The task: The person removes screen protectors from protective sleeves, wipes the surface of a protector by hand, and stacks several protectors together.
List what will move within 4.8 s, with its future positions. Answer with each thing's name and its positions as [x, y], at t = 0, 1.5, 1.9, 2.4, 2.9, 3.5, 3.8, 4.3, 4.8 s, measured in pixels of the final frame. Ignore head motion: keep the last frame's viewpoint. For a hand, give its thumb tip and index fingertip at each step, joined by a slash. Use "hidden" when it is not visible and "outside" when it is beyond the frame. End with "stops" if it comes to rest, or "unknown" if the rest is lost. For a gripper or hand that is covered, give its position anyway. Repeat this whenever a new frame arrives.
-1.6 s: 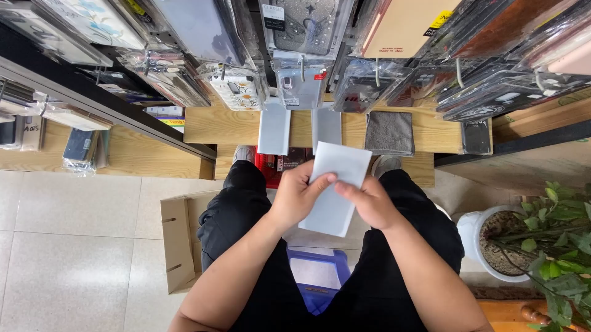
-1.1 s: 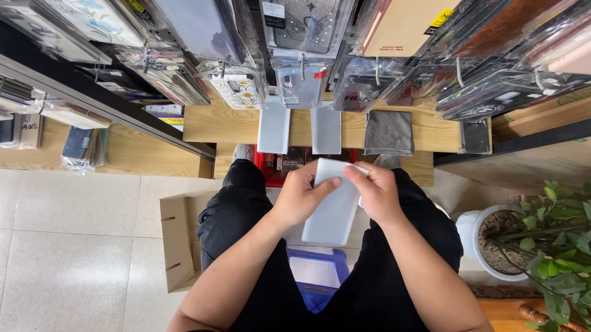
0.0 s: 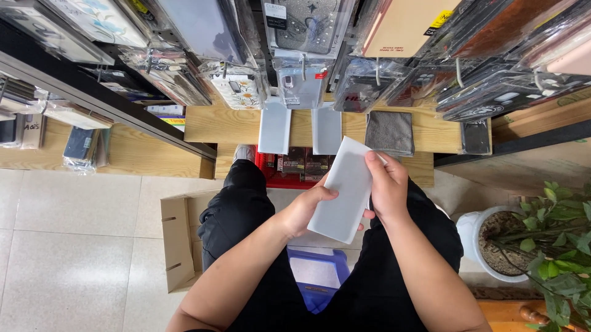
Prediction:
white sleeve with screen protector: [343, 190] [333, 177] [304, 152] [277, 129] stops
white protective sleeve: [327, 129] [327, 129] [327, 129] [327, 129] [327, 129] [327, 129] [327, 129] [328, 128] [338, 150]
left hand: [348, 200]/[367, 169] [328, 183]/[339, 162] [297, 145]/[292, 132] [262, 123]/[260, 120] [265, 126]/[258, 122] [284, 127]/[268, 119] [333, 147]/[322, 151] [323, 148]/[321, 156] [329, 164]/[329, 166]
right hand: [367, 153]/[363, 166] [370, 150]/[368, 130] [336, 164]/[338, 157] [328, 178]/[326, 169] [327, 183]/[323, 173] [331, 180]/[329, 171] [328, 182]/[329, 176] [329, 178]/[329, 172] [338, 167]/[342, 163]

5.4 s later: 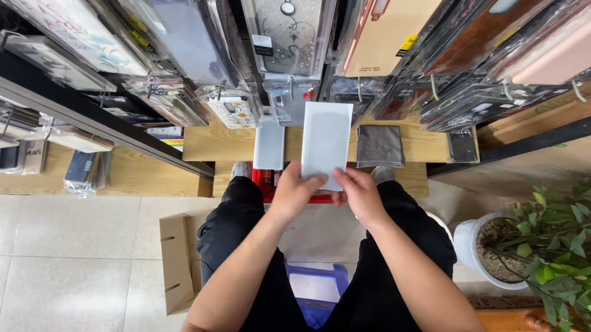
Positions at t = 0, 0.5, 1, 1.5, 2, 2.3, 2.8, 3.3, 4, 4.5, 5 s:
white protective sleeve: [326, 146] [265, 182] [280, 186] [321, 208] [336, 228] [338, 239] [316, 251] [305, 248] [287, 169] [260, 154] [261, 153]
black screen protector: hidden hidden [310, 146] [343, 175] [363, 187] [393, 166] [337, 211] [329, 216] [317, 204] [294, 186] [296, 187]
left hand: [328, 177]/[318, 168] [287, 172]/[334, 178] [301, 173]/[331, 174] [333, 203]/[349, 201] [347, 229]/[370, 230] [344, 233]/[380, 215] [319, 194]/[358, 202] [311, 186]/[352, 198] [302, 174]/[332, 179] [273, 157]/[307, 158] [272, 154]/[309, 158]
right hand: [334, 169]/[330, 185] [303, 214]/[305, 228] [310, 211]/[311, 208] [369, 184]/[338, 156] [396, 186]/[357, 155] [436, 142]/[409, 129] [376, 164]/[349, 151] [358, 173]/[338, 157] [331, 203]/[318, 169] [300, 256]/[279, 223] [303, 255]/[285, 226]

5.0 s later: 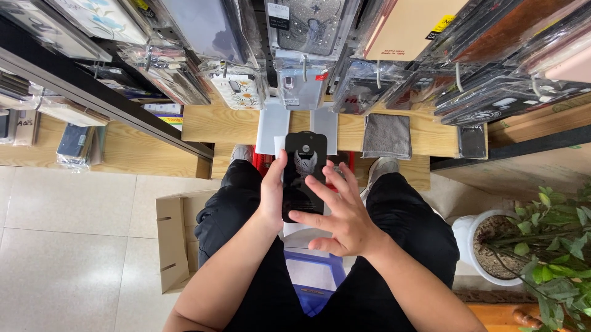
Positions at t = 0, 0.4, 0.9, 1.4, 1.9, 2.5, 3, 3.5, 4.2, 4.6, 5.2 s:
white protective sleeve: [280, 145] [305, 161] [303, 158] [302, 158] [318, 167] [294, 151] [325, 176] [310, 168] [300, 197] [288, 188] [277, 194]
black screen protector: [304, 178] [323, 196] [320, 192] [319, 192] [326, 203] [310, 183] [328, 209] [329, 201] [320, 199] [304, 182] [288, 167]
left hand: [280, 141]/[319, 148] [310, 163]/[342, 172] [306, 161]/[341, 176] [305, 153]/[341, 166] [320, 171]/[351, 181] [296, 152]/[332, 158] [327, 183]/[350, 187] [321, 177]/[347, 178] [310, 163]/[329, 169] [291, 152]/[317, 163] [265, 140]/[303, 133]
right hand: [309, 251]/[290, 218] [337, 217]/[319, 182] [327, 225]/[322, 180] [320, 228]/[304, 189] [347, 200]/[343, 158] [299, 252]/[281, 217] [338, 210]/[334, 169] [349, 196]/[354, 151] [346, 222]/[339, 169] [332, 245]/[315, 197] [333, 253]/[312, 205]

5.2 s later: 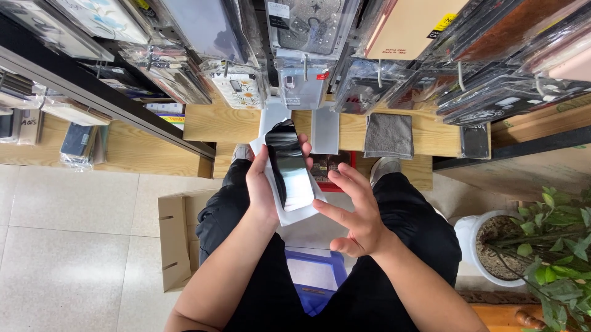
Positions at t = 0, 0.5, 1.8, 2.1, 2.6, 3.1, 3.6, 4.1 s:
white protective sleeve: [278, 194] [286, 187] [293, 194] [297, 189] [321, 189] [325, 179] [303, 169] [314, 181]
black screen protector: [289, 166] [296, 163] [299, 168] [309, 173] [336, 197] [336, 185] [359, 184] [366, 190]
left hand: [266, 139]/[304, 133] [267, 139]/[272, 119] [274, 145]/[280, 126] [295, 153]/[294, 127] [349, 211]/[344, 152] [353, 202]/[331, 139] [312, 169]/[305, 135] [307, 166]/[322, 142]
right hand: [333, 253]/[313, 205] [313, 249]/[298, 209] [325, 248]/[310, 209] [327, 248]/[308, 212] [353, 217]/[337, 181] [341, 187]/[344, 149] [392, 160]/[340, 161] [409, 170]/[340, 180]

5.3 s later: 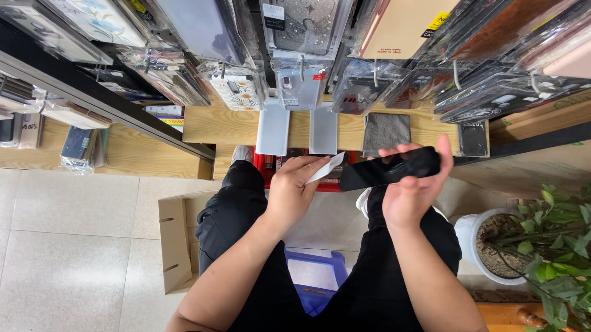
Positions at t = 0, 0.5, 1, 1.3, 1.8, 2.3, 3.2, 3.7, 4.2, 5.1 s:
white protective sleeve: [325, 170] [336, 177] [328, 204] [326, 207] [324, 207] [305, 193] [336, 200] [323, 213] [305, 190] [275, 137]
black screen protector: [390, 169] [380, 164] [340, 169] [342, 170] hidden hidden hidden hidden hidden hidden
left hand: [320, 171]/[328, 158] [330, 179]/[338, 171] [338, 184]/[338, 181] [339, 185]/[338, 183] [336, 183]/[335, 179] [284, 140]/[296, 149] [334, 182]/[323, 188] [333, 175]/[323, 190] [288, 145]/[297, 164] [265, 132]/[268, 131]
right hand: [407, 179]/[446, 141] [394, 167]/[417, 139] [359, 177]/[346, 162] [363, 175]/[344, 166] [360, 172]/[336, 171] [299, 219]/[297, 227] [344, 169]/[336, 186] [345, 173]/[347, 189] [314, 189]/[310, 194] [308, 198]/[307, 201]

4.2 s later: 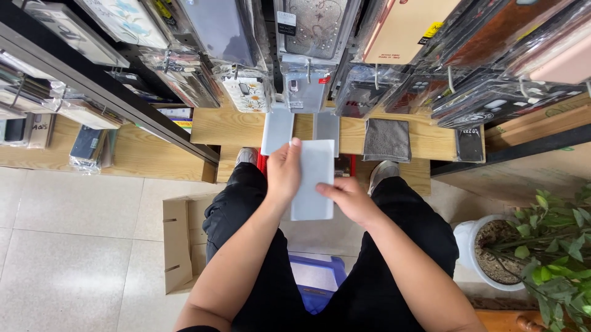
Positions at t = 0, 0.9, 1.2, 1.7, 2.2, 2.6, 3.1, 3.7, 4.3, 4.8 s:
white protective sleeve: [312, 180] [281, 137] [283, 131] [281, 124] stops
white protective sleeve: [326, 128] [326, 128] [326, 128] [326, 128] [328, 129] [331, 139] [316, 148] [312, 166] [325, 175] [307, 164]
black screen protector: hidden hidden hidden hidden hidden hidden hidden hidden [331, 142] [305, 116]
left hand: [295, 142]/[303, 161] [271, 134]/[274, 133] [279, 138]/[272, 130] [287, 144]/[274, 130] [340, 182]/[330, 166] [332, 180]/[321, 168] [319, 137]/[293, 116] [294, 143]/[346, 156] [331, 159]/[347, 166] [296, 137]/[336, 153]
right hand: [318, 185]/[314, 190] [312, 195]/[311, 198] [305, 193]/[306, 192] [320, 166]/[324, 166] [319, 147]/[341, 138] [322, 152]/[331, 147] [322, 169]/[318, 170] [311, 205]/[314, 216] [327, 230]/[338, 221] [324, 195]/[323, 200]

